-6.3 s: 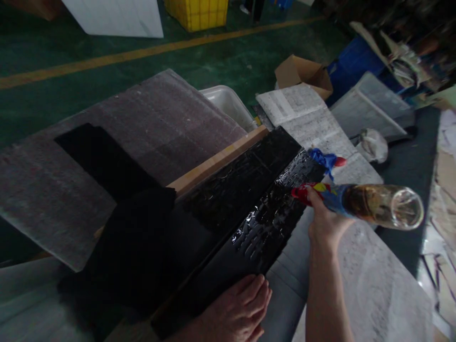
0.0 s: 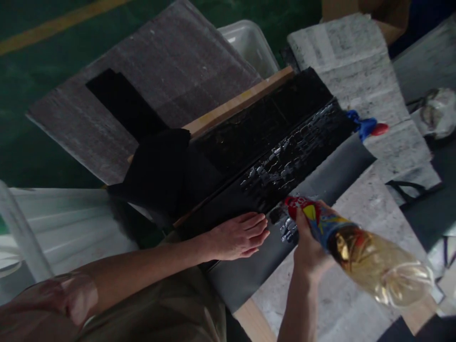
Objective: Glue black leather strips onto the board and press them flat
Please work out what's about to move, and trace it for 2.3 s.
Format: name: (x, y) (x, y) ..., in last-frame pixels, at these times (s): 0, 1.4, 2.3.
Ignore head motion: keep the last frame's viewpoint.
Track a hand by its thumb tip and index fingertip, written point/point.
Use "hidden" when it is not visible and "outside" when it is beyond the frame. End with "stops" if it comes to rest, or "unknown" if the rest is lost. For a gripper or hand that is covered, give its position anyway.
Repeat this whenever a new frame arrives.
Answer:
plastic glue bottle with red cap and colorful label: hidden (385, 255) (368, 238)

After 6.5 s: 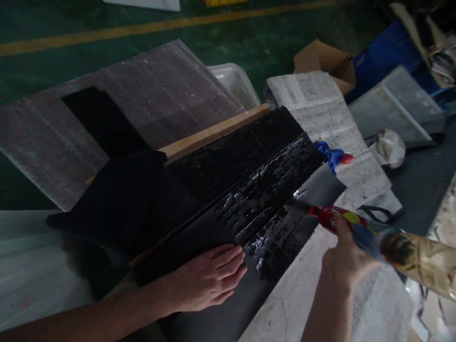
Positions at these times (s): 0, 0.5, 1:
plastic glue bottle with red cap and colorful label: (388, 245) (377, 279) (375, 265)
right hand: (336, 216)/(365, 223) (320, 242)/(336, 240) (321, 233)/(339, 231)

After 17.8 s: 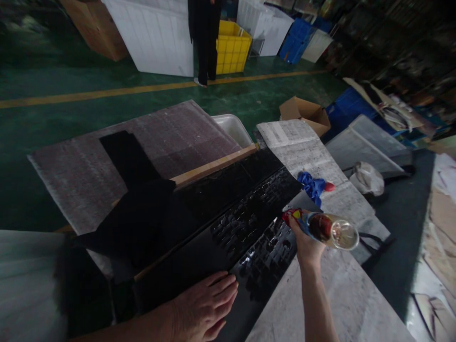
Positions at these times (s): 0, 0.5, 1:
plastic glue bottle with red cap and colorful label: (319, 226) (329, 222) (342, 212)
left hand: (226, 324)/(240, 296) (229, 322)/(240, 297) (229, 313)/(239, 296)
right hand: (292, 214)/(307, 211) (299, 210)/(313, 207) (306, 200)/(320, 198)

